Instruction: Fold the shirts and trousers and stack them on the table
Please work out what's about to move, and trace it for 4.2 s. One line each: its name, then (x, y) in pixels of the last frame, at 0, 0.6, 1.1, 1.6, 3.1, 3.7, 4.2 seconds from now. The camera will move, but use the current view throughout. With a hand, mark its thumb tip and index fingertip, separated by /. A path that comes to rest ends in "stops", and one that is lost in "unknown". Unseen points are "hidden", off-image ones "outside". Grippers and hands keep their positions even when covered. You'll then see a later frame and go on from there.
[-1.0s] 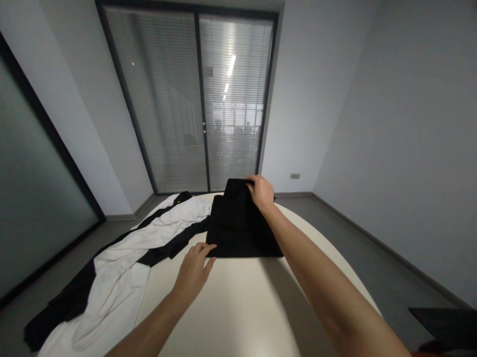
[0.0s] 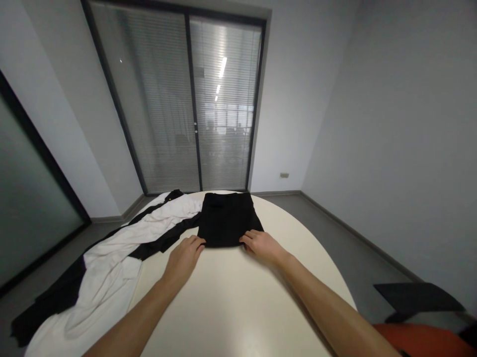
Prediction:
plain black trousers: (230, 221) (230, 283) (233, 282) (233, 280) (233, 274) stops
left hand: (202, 246)/(206, 244) outside (206, 250)/(209, 237) (203, 249)/(211, 250) (201, 220)/(200, 217) (199, 223)/(199, 219) (198, 244)/(192, 236)
right hand: (249, 246)/(240, 244) outside (254, 226)/(257, 217) (263, 238)/(256, 227) (252, 216)/(252, 208) (252, 217)/(253, 212) (256, 231)/(261, 229)

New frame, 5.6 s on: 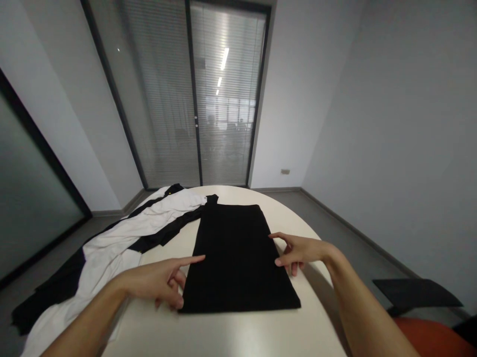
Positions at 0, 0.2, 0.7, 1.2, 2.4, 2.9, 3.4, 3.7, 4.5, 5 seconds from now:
plain black trousers: (236, 254) (235, 255) (235, 255) (236, 258) (236, 255) (235, 257) (235, 272) (236, 270) (236, 272) (237, 273)
left hand: (182, 307)/(203, 257) (182, 313)/(204, 287) (187, 303)/(197, 290) (202, 274)/(201, 274) (198, 245)/(203, 242) (201, 242)/(200, 236) (199, 237)/(192, 228) (198, 230)/(192, 222) (199, 229)/(198, 217) (206, 228)/(204, 224)
right hand: (275, 263)/(269, 240) (289, 294)/(264, 254) (297, 299)/(276, 278) (284, 281)/(278, 280) (257, 221)/(260, 215) (263, 227)/(265, 223) (260, 226)/(263, 218) (258, 221)/(258, 210) (257, 219)/(258, 211) (270, 228)/(266, 222)

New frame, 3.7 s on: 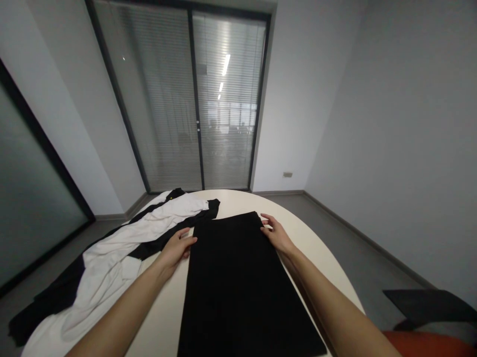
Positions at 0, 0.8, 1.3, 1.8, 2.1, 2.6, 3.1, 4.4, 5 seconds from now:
plain black trousers: (237, 279) (237, 281) (238, 284) (244, 308) (246, 310) (245, 318) (244, 317) (238, 277) (230, 277)
left hand: (198, 237)/(192, 228) (199, 236)/(198, 223) (205, 236)/(204, 231) (189, 303)/(198, 295) (186, 323)/(197, 315) (185, 353)/(198, 333) (187, 277)/(194, 266) (193, 255)/(198, 245) (191, 255)/(198, 243)
right hand: (260, 227)/(260, 215) (259, 225)/(260, 216) (272, 235)/(268, 229) (298, 274)/(287, 263) (292, 269)/(281, 270) (299, 284)/(290, 276) (288, 258)/(277, 251) (268, 244)/(263, 240) (231, 314)/(219, 282)

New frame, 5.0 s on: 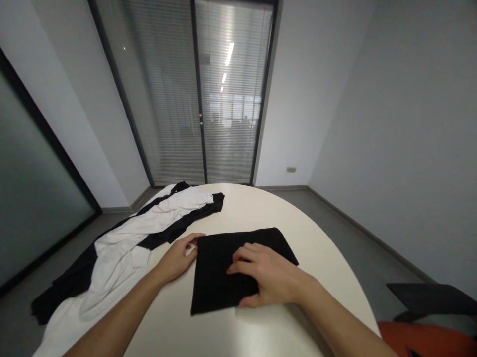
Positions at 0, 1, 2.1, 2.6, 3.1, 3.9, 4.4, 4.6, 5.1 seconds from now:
plain black trousers: (238, 268) (239, 269) (242, 269) (248, 268) (242, 248) stops
left hand: (199, 246)/(206, 235) (204, 247)/(208, 236) (200, 242)/(205, 238) (222, 320)/(240, 268) (216, 269)/(233, 253) (220, 271)/(225, 264) (217, 277)/(227, 269) (217, 278)/(226, 272) (218, 264)/(224, 236)
right hand: (242, 303)/(229, 272) (246, 245)/(241, 243) (234, 315)/(226, 297) (273, 231)/(275, 229) (265, 224)/(265, 220) (274, 246)/(270, 225) (261, 243)/(258, 224) (252, 262)/(246, 233) (245, 278)/(236, 237)

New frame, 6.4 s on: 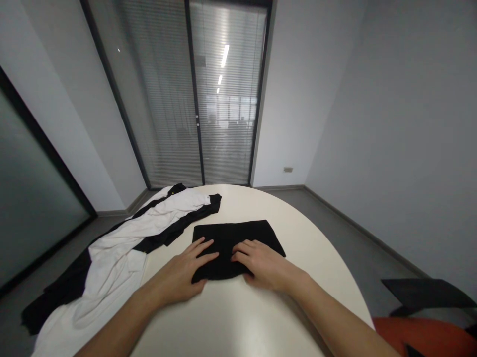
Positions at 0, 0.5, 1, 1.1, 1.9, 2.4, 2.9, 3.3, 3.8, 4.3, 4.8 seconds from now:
plain black trousers: (236, 248) (239, 250) (241, 253) (243, 255) (245, 251) (247, 248) (256, 244) (275, 233) (294, 221) stops
left hand: (198, 277)/(220, 253) (221, 278)/(230, 264) (210, 249)/(212, 244) (212, 252)/(211, 253) (221, 295)/(229, 264) (214, 285)/(231, 271) (220, 289)/(234, 268) (215, 274)/(217, 250) unknown
right hand: (246, 273)/(232, 262) (280, 248)/(263, 238) (270, 232)/(273, 223) (269, 226)/(270, 218) (257, 228)/(261, 233) (257, 233)/(261, 229) (264, 228)/(264, 224) unknown

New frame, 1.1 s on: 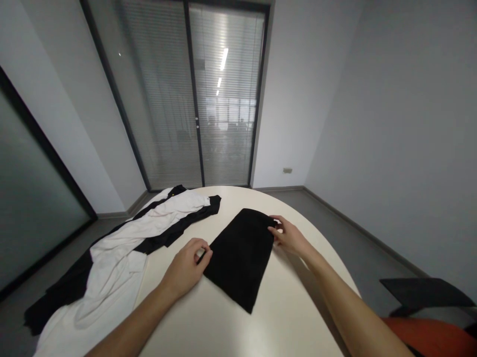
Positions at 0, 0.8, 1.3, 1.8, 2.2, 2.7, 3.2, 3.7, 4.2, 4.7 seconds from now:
plain black trousers: (242, 255) (245, 251) (247, 248) (256, 244) (274, 233) (293, 222) (295, 220) stops
left hand: (212, 252)/(211, 254) (221, 294)/(228, 264) (214, 284)/(230, 270) (220, 288)/(234, 268) (215, 274)/(217, 250) unknown
right hand: (268, 226)/(269, 218) (257, 228)/(261, 233) (256, 233)/(260, 229) (263, 228)/(264, 225) unknown

